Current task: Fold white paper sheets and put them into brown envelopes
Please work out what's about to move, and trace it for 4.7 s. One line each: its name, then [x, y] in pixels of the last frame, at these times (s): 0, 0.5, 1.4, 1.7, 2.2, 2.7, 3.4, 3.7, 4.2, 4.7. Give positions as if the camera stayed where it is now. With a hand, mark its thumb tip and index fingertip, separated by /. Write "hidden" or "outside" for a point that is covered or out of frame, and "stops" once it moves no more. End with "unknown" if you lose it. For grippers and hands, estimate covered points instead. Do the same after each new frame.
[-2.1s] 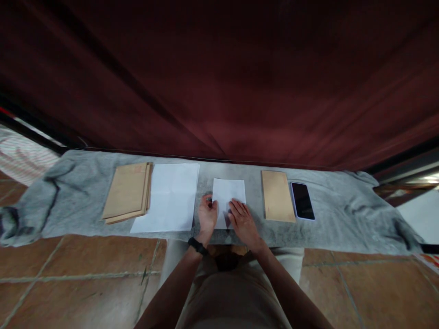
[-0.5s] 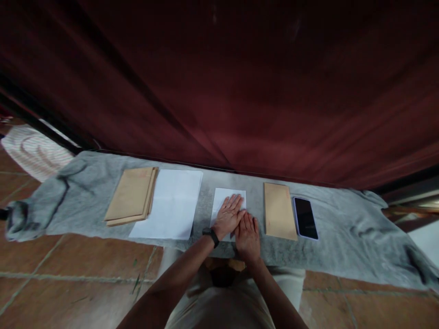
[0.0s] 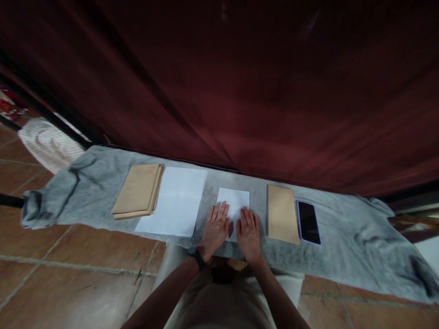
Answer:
folded white paper sheet: [232, 213] [233, 212] [233, 213] [233, 213] [233, 212] [233, 212] [233, 211] [233, 213] [243, 193] [235, 220]
left hand: [227, 220]/[228, 207] [230, 228]/[229, 212] [228, 233]/[227, 217] [227, 234]/[226, 218] [228, 231]/[231, 217] [230, 230]/[230, 215] [222, 232]/[223, 218] [221, 203]/[219, 201] [225, 192]/[225, 192] [211, 238]/[227, 228]
right hand: [240, 223]/[240, 210] [245, 212]/[246, 201] [242, 230]/[244, 217] [243, 231]/[246, 216] [239, 228]/[240, 216] [240, 229]/[242, 215] [243, 239]/[242, 223] [251, 216]/[251, 207] [257, 202]/[253, 197] [247, 246]/[241, 228]

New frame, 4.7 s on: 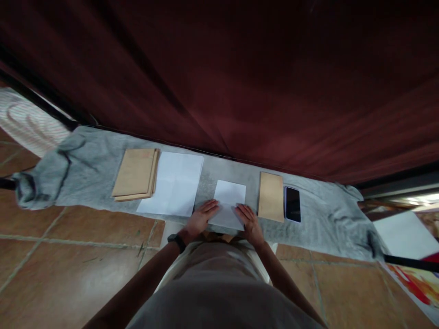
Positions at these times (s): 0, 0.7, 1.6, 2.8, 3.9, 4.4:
folded white paper sheet: [229, 203] [230, 203] [229, 203] [232, 195] stops
left hand: [207, 218]/[221, 209] [234, 217]/[240, 208] [218, 226]/[224, 218] [218, 196]/[215, 197] [220, 189]/[216, 189] [219, 188]/[216, 188]
right hand: [239, 224]/[234, 210] [236, 231]/[232, 217] [239, 227]/[234, 219] [245, 201]/[244, 202] [244, 193]/[248, 194] [238, 196]/[238, 191]

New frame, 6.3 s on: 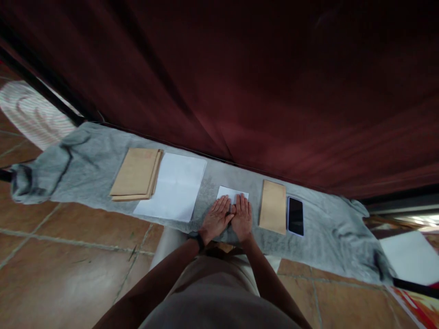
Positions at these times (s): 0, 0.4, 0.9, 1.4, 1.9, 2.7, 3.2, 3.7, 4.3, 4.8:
left hand: [231, 215]/[231, 201] [230, 215]/[236, 204] [227, 213]/[230, 201] [232, 203]/[230, 190] [223, 204]/[221, 190] [227, 212]/[235, 204] [223, 192]/[221, 194] [224, 206]/[223, 203] [236, 212]/[235, 201] [233, 211]/[230, 198]
right hand: [235, 209]/[237, 197] [241, 210]/[241, 201] [234, 211]/[236, 200] [236, 213]/[238, 201] [236, 213]/[239, 201] [236, 214]/[238, 203] [254, 203]/[249, 204] [250, 205]/[250, 199] [235, 215]/[234, 202] [237, 214]/[242, 202]

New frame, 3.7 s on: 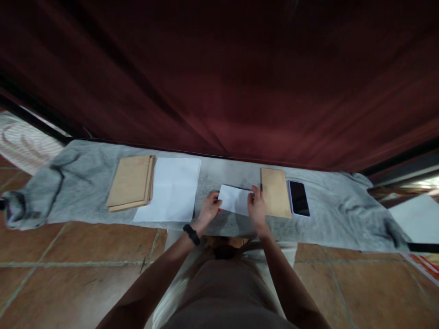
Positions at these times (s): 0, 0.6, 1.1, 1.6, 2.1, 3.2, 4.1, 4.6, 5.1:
left hand: [224, 200]/[222, 197] [237, 203]/[234, 193] [234, 204]/[229, 191] [231, 222]/[229, 206] [231, 227]/[228, 211] [234, 211]/[234, 198] [224, 204]/[223, 196] [227, 204]/[226, 195] [224, 205]/[220, 194]
right hand: [250, 194]/[249, 189] [236, 207]/[233, 194] [238, 205]/[242, 194] [237, 206]/[241, 194] [225, 208]/[221, 199] [239, 205]/[247, 194] stops

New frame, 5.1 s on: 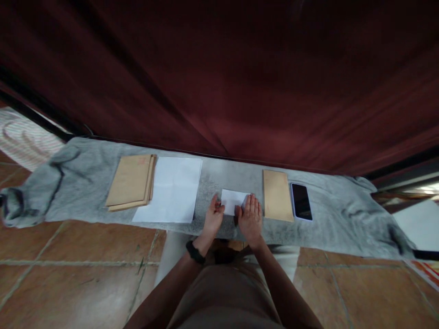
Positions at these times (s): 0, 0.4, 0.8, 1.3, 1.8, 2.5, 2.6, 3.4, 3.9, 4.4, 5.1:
left hand: [225, 207]/[221, 196] [225, 203]/[221, 195] [226, 203]/[224, 194] [225, 202]/[230, 197] [226, 198]/[225, 197] [224, 200]/[220, 200] [224, 200]/[220, 200] [220, 205]/[219, 210] [221, 205]/[218, 204] [234, 215]/[233, 200] [227, 215]/[229, 200]
right hand: [239, 208]/[249, 196] [240, 208]/[249, 196] [240, 208]/[249, 196] [245, 210]/[246, 197] [255, 207]/[251, 201] [262, 215]/[263, 198] [258, 213]/[259, 199] [252, 209]/[254, 198] [236, 213]/[239, 200] [239, 215]/[241, 201] [232, 216]/[234, 203]

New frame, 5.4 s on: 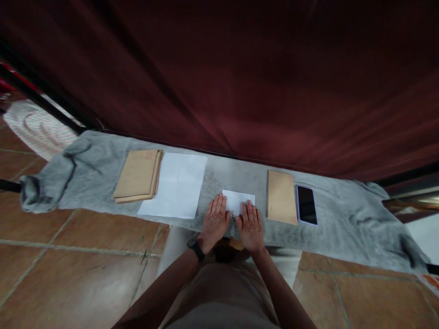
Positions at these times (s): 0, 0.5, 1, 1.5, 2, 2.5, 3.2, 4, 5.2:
left hand: [228, 213]/[226, 197] [232, 216]/[234, 201] [235, 230]/[237, 214] [231, 237]/[234, 215] [231, 239]/[234, 216] [232, 237]/[233, 216] [224, 198]/[224, 190] [220, 209]/[229, 208] [223, 209]/[224, 199]
right hand: [238, 218]/[243, 204] [238, 218]/[240, 205] [242, 229]/[242, 214] [245, 231]/[244, 216] [242, 203]/[242, 193] [246, 197]/[244, 196] [246, 195]/[243, 195] [248, 221]/[240, 215] [238, 210]/[244, 197]

